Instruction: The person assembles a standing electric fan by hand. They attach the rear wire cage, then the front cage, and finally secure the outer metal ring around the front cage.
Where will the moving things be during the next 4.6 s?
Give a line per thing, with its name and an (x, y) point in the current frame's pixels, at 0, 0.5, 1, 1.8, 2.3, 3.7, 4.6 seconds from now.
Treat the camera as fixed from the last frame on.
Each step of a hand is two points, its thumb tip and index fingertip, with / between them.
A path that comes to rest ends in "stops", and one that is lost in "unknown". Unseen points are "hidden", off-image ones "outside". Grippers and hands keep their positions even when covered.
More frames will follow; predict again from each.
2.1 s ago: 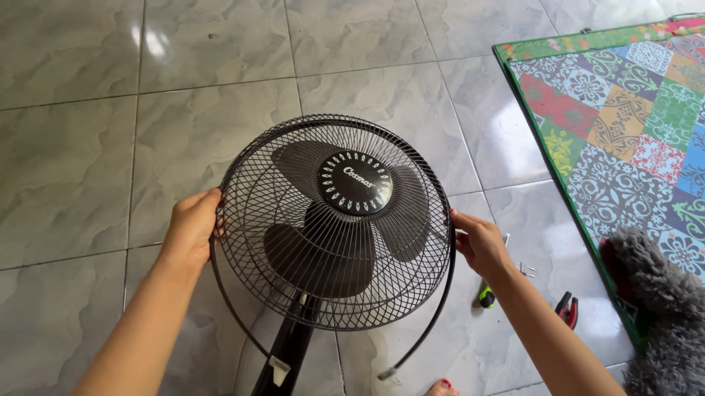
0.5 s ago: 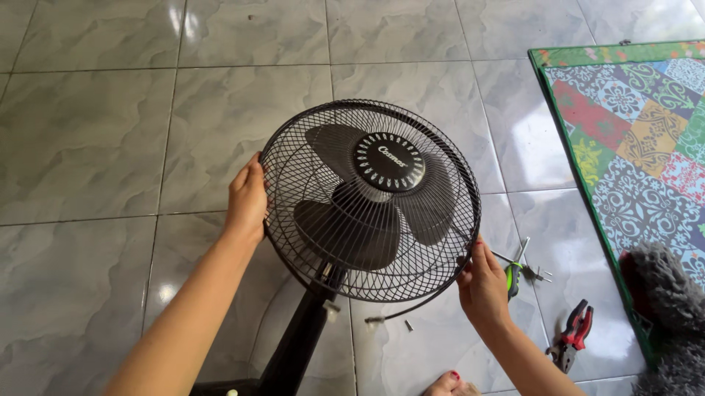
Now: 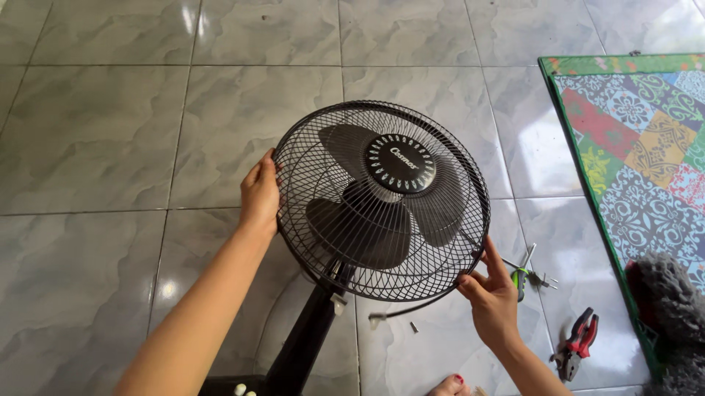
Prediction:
front wire cage with logo badge: (400, 165) (405, 160) (471, 48) stops
left hand: (268, 158)/(277, 151) (271, 161)/(280, 155) (273, 163)/(275, 154) (268, 175)/(273, 161) (270, 178)/(272, 161) (317, 238)/(316, 211) (392, 302)/(359, 292)
right hand: (462, 275)/(485, 236) (465, 272)/(488, 236) (468, 270)/(487, 236) (470, 273)/(480, 243) (471, 276)/(482, 247) (457, 274)/(472, 248) (460, 270)/(466, 255)

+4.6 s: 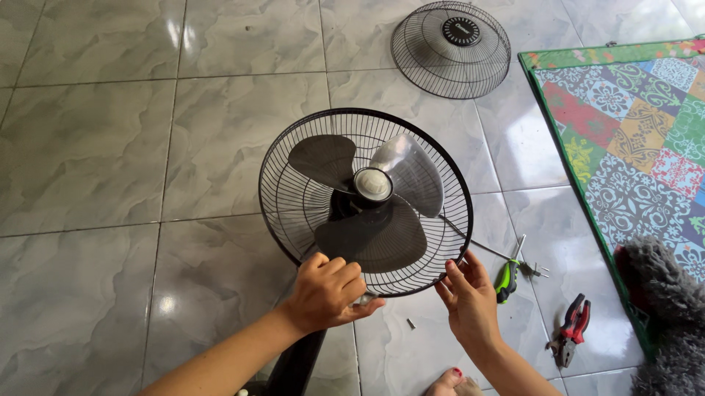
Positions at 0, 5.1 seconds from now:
front wire cage with logo badge: (453, 46) (490, 213)
right hand: (452, 265)/(458, 249) (490, 198)/(508, 167)

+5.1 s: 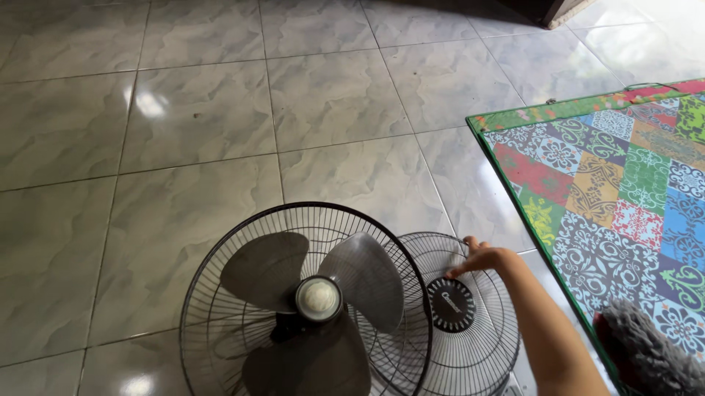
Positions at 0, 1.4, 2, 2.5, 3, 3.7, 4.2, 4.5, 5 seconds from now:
black electric fan with blades and rear cage: hidden (286, 353) (280, 359) (284, 348) (285, 347) (293, 330) (286, 347) (268, 363) (266, 361)
front wire cage with logo badge: (449, 306) (617, 349) (354, 255) (345, 260) (340, 257) (347, 255) (363, 292) (369, 295) (363, 304)
thin black outer clamp ring: hidden (293, 233) (287, 235) (291, 232) (299, 227) (312, 214) (349, 221) (366, 222) (356, 228)
right hand: (450, 279)/(465, 240) (570, 303)/(559, 310) (442, 257)/(446, 275) (438, 257)/(428, 266) (429, 248)/(425, 265) (417, 255)/(399, 247) (444, 325)/(442, 301) (458, 324)/(449, 313) (439, 325)/(418, 268)

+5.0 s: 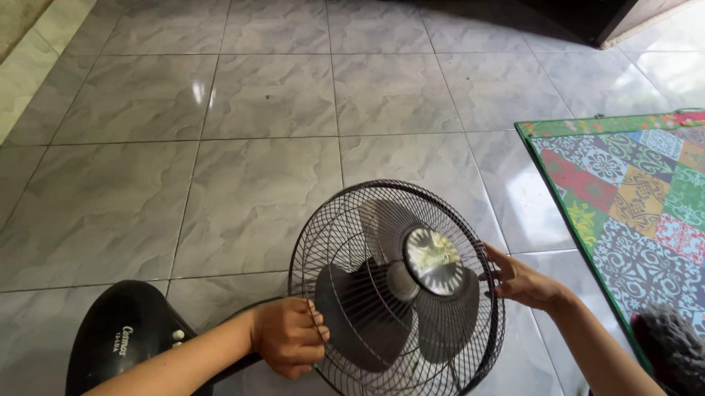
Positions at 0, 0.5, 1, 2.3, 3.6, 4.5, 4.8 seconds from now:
black electric fan with blades and rear cage: (342, 303) (328, 308) (329, 307) (325, 310) stops
front wire cage with logo badge: (431, 264) (427, 269) (422, 273) (415, 266) (415, 268) (403, 267) (396, 267)
thin black outer clamp ring: (430, 197) (422, 197) (418, 198) (415, 194) stops
left hand: (306, 363)/(307, 348) (294, 312)/(290, 270) (293, 286)/(290, 254) (293, 300)/(281, 257) (293, 300)/(280, 266) (269, 296)/(265, 275) (273, 290)/(268, 272)
right hand: (497, 292)/(474, 246) (493, 304)/(479, 255) (492, 313)/(481, 253) (461, 250)/(466, 221) (472, 228)/(458, 233) (460, 222)/(450, 232) (456, 221)/(445, 227)

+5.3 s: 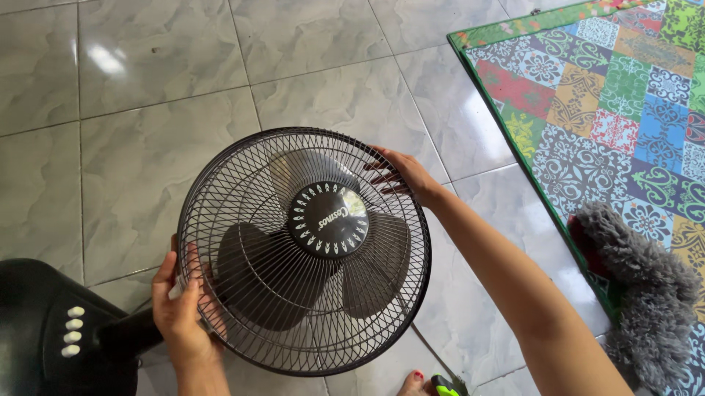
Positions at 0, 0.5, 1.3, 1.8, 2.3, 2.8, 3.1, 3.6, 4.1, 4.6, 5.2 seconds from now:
thin black outer clamp ring: (331, 133) (328, 132) (326, 129) (324, 130) (318, 125) (429, 258) (427, 240) (427, 240) (428, 234) (414, 155) (401, 129)
left hand: (192, 280)/(174, 253) (183, 272)/(162, 248) (184, 271)/(166, 252) (178, 277)/(160, 256) (214, 278)/(166, 237) (242, 278)/(185, 231) (245, 266)/(195, 222) (257, 246)/(234, 216) (212, 228)/(187, 200) (170, 243)/(183, 220) (184, 247)/(184, 227)
right hand: (385, 150)/(368, 148) (383, 152)/(369, 153) (385, 151)/(373, 151) (379, 147)/(365, 157) (377, 150)/(365, 143) (382, 149)/(367, 145) (388, 154)/(376, 153) (387, 154)/(376, 152) (388, 155)/(382, 156) (424, 188)/(412, 189) (419, 185)/(407, 180)

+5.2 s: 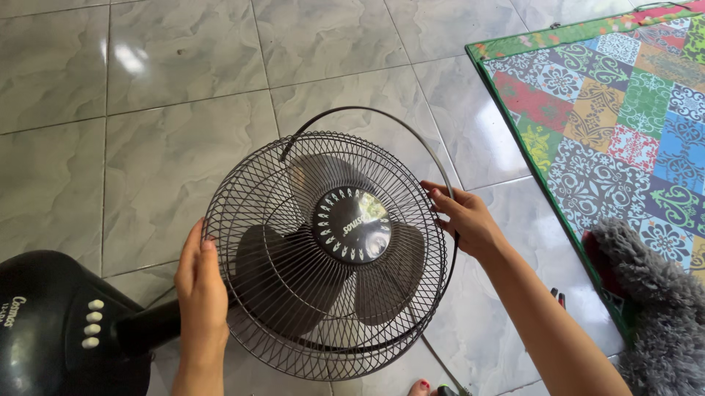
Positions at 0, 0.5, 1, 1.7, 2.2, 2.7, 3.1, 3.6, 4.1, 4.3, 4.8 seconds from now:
front wire cage with logo badge: (350, 228) (351, 229) (351, 232) (351, 230) (362, 233) (381, 228) (368, 232) (370, 231) (356, 226) stops
thin black outer clamp ring: (419, 137) (416, 140) (408, 136) (338, 122) (344, 111) (312, 123) (354, 100) (420, 164) (402, 145) (398, 141) (399, 117)
left hand: (207, 241)/(208, 223) (220, 245)/(209, 221) (227, 247)/(210, 218) (241, 252)/(211, 218) (234, 255)/(211, 228) (238, 251)/(240, 249) (224, 258)/(227, 257) (215, 254)/(219, 244) (198, 260)/(185, 227) (198, 258)/(197, 223) (191, 264)/(201, 232)
right hand: (435, 192)/(422, 187) (433, 192)/(422, 185) (420, 176)/(408, 170) (358, 141)/(354, 138) (372, 130)/(365, 136) (330, 136)/(332, 135) (381, 123)/(377, 124) (427, 181)/(420, 184) (426, 177)/(417, 179) (423, 176)/(414, 177) (430, 170)/(415, 176)

